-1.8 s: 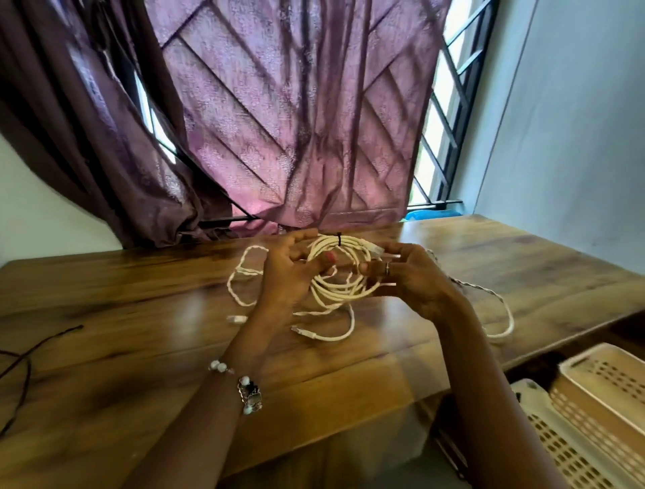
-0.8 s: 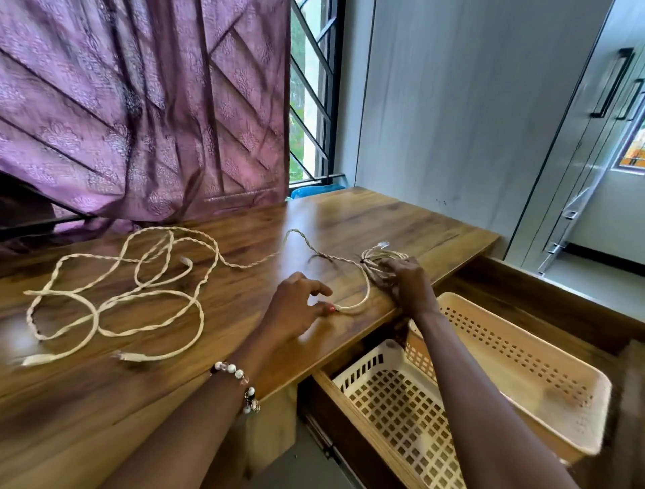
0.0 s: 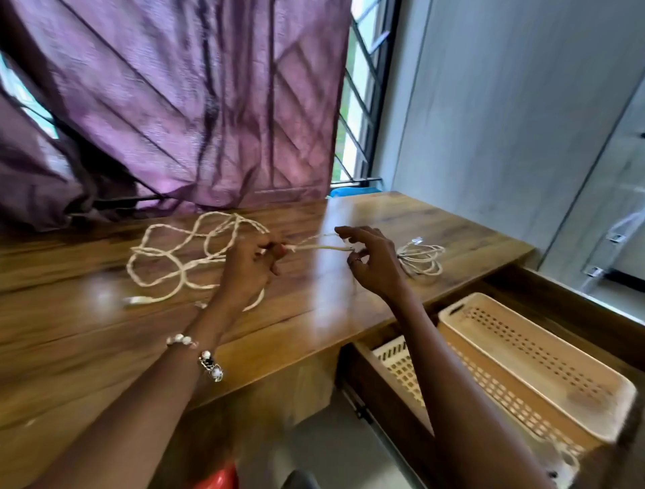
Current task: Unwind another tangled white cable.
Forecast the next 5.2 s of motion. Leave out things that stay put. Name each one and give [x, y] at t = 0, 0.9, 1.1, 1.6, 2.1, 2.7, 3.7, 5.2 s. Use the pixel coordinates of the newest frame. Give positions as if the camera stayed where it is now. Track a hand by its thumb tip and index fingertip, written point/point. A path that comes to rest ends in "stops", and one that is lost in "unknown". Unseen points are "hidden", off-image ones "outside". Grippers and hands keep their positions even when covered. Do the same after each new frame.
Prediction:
twisted white cable: [312, 246] [48, 252] [53, 242] [42, 149] [71, 162] [114, 167] [29, 177] [19, 157]
twisted white cable: [176, 264] [176, 264] [176, 264] [176, 264] [176, 264] [176, 264] [176, 264] [169, 238]
left hand: [281, 250]/[291, 246] [52, 270]/[49, 222] [72, 259]/[77, 255] outside [53, 232]/[32, 224] [122, 184]/[123, 184] outside outside/[15, 217]
right hand: [355, 258]/[337, 231] [86, 233]/[91, 224] [107, 230]/[106, 207] [193, 261]/[205, 262] [200, 165]/[206, 162] [173, 169]/[169, 145] [272, 231]/[285, 235] [159, 119]/[156, 113]

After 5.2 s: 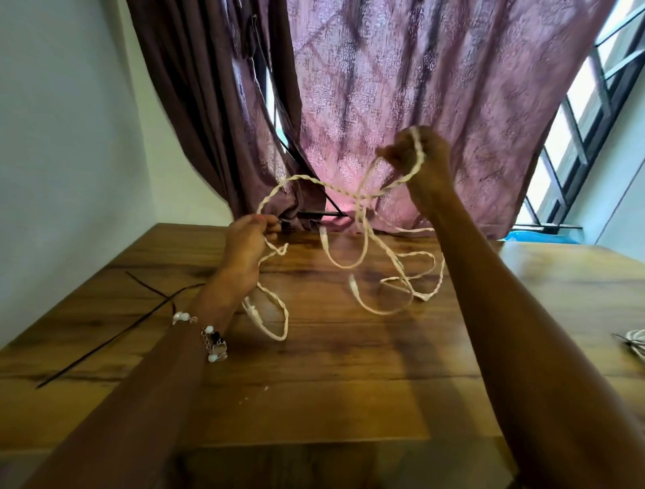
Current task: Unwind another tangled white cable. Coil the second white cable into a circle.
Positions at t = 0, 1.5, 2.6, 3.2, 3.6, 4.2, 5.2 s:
twisted white cable: [307, 180] [274, 224] [281, 236] [312, 254] [294, 263] [290, 261] [281, 282]
twisted white cable: [388, 262] [387, 299] [402, 292] stops
left hand: [262, 222]/[277, 221] [271, 196]/[277, 196] [271, 228]/[280, 238] [274, 295]/[275, 306] [319, 227]/[312, 238] [307, 202]/[320, 214] [300, 248]/[309, 247]
right hand: [392, 152]/[395, 148] [385, 288]/[378, 297] [376, 213]/[373, 220] [410, 223]/[403, 215] [345, 194]/[334, 196] [316, 222]/[322, 184] [295, 250]/[292, 236]

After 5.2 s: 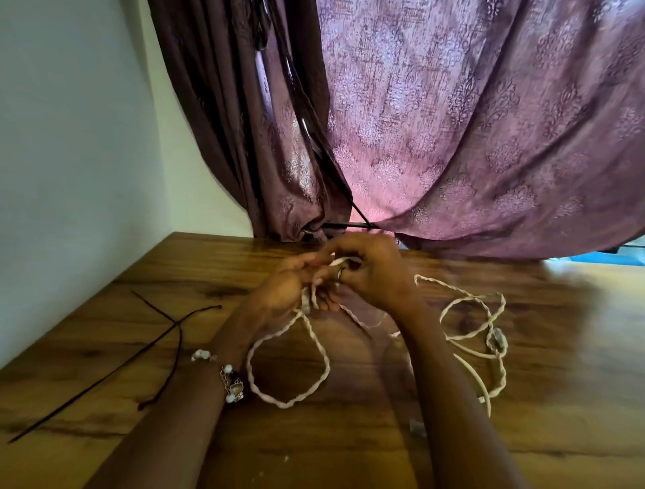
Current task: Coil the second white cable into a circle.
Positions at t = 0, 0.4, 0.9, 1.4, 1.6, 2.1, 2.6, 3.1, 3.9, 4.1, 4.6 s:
twisted white cable: [305, 313] [312, 306] [313, 256] [308, 288] [343, 320] [361, 305] [351, 293] [327, 277] [289, 253] [280, 259] [286, 276]
left hand: [328, 271]/[340, 270] [308, 239]/[322, 258] [257, 216]/[283, 226] [292, 246]/[296, 233] [317, 266]/[318, 255] [312, 272]/[319, 267] [299, 242]/[297, 261] [277, 245]/[272, 251] [238, 223]/[249, 233] [236, 224]/[242, 236] [299, 245]/[312, 256]
right hand: [323, 274]/[321, 258] [353, 248]/[343, 234] [350, 280]/[344, 257] [313, 285]/[306, 278] [339, 295]/[327, 285] [342, 298]/[321, 281] [338, 289]/[342, 268] [355, 293]/[345, 286] [325, 291]/[317, 272] [321, 306]/[313, 293] [300, 280]/[281, 268]

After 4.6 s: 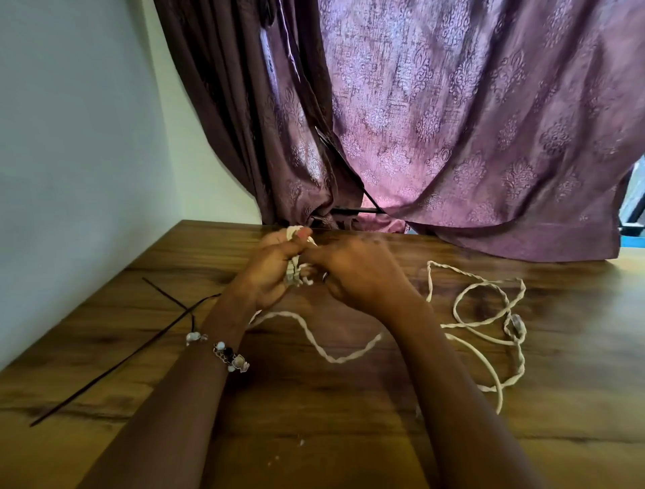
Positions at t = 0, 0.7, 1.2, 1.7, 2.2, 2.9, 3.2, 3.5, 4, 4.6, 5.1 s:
twisted white cable: [297, 262] [322, 254] [284, 236] [279, 256] [326, 276] [266, 247] [292, 255] [297, 258] [305, 259] [324, 277] [333, 269]
left hand: [310, 231]/[323, 242] [290, 209]/[299, 233] [228, 207]/[250, 220] [270, 211]/[286, 223] [326, 233]/[336, 264] [230, 208]/[239, 227] [279, 211]/[296, 232] [283, 213]/[308, 234] [303, 218]/[323, 246] [329, 247]/[326, 271] [309, 225]/[317, 252]
right hand: [311, 266]/[291, 254] [350, 257]/[349, 238] [353, 285]/[341, 272] [318, 271]/[302, 265] [348, 254]/[351, 239] [340, 285]/[319, 273] [326, 267]/[308, 263] [315, 282]/[312, 269] [312, 284]/[315, 278] [341, 253]/[352, 248] [347, 213]/[346, 237]

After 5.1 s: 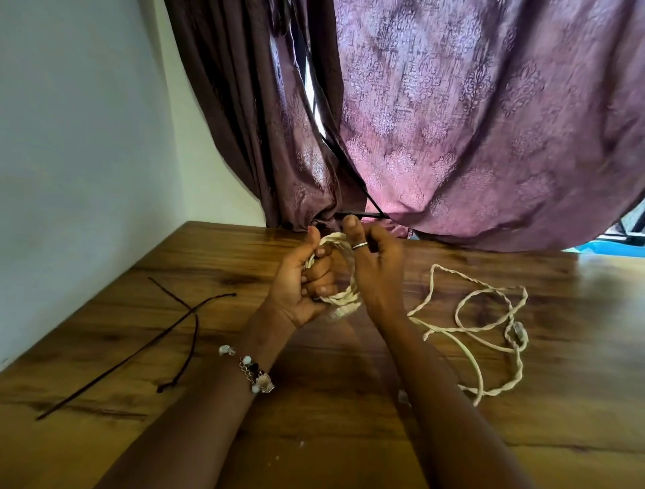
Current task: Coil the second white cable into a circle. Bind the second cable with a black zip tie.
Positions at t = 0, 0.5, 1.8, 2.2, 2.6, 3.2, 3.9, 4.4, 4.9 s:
twisted white cable: [336, 272] [343, 273] [353, 276] [344, 282] [337, 284] [322, 294] [341, 276] stops
black zip tie: [134, 354] [134, 354] [134, 354] [134, 354] [134, 354] [112, 369] [344, 292] [349, 288] [336, 340]
left hand: [313, 228]/[321, 255] [330, 234]/[334, 258] [334, 249]/[347, 261] [339, 254]/[349, 253] [329, 258]/[337, 266] [214, 287]/[211, 289] [337, 273]/[330, 287] [339, 257]/[329, 276] [333, 259]/[326, 261]
right hand: [350, 218]/[350, 241] [340, 248]/[342, 244] [362, 235]/[348, 240] [351, 244]/[341, 250] [342, 246]/[332, 257] [331, 259]/[324, 269] [352, 243]/[342, 248] [352, 229]/[330, 250] [346, 243]/[345, 266]

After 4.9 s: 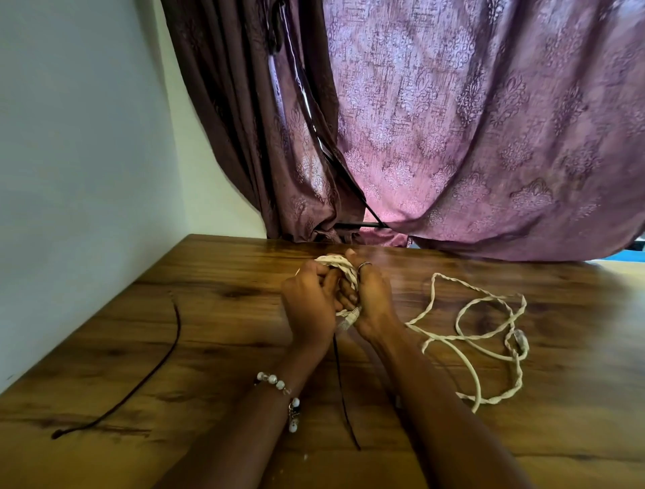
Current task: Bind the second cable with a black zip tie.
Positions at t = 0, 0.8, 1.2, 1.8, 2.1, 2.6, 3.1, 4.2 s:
twisted white cable: [338, 284] [343, 293] [342, 299] [347, 299] [342, 301] stops
black zip tie: [337, 353] [332, 259] [325, 306] [333, 286] [329, 255] [317, 272] [338, 279] [338, 276]
left hand: [333, 271]/[327, 273] [329, 256]/[340, 251] [319, 255]/[328, 247] [325, 277]/[324, 273] [321, 259]/[335, 254] [316, 259]/[324, 254] [329, 269]/[336, 280] [327, 271]/[333, 280]
right hand: [346, 254]/[345, 277] [357, 255]/[357, 247] [353, 263]/[351, 257] [358, 262]/[357, 257] [356, 263]/[352, 257] [345, 265]/[343, 261] [346, 268]/[344, 261] [350, 263]/[347, 258]

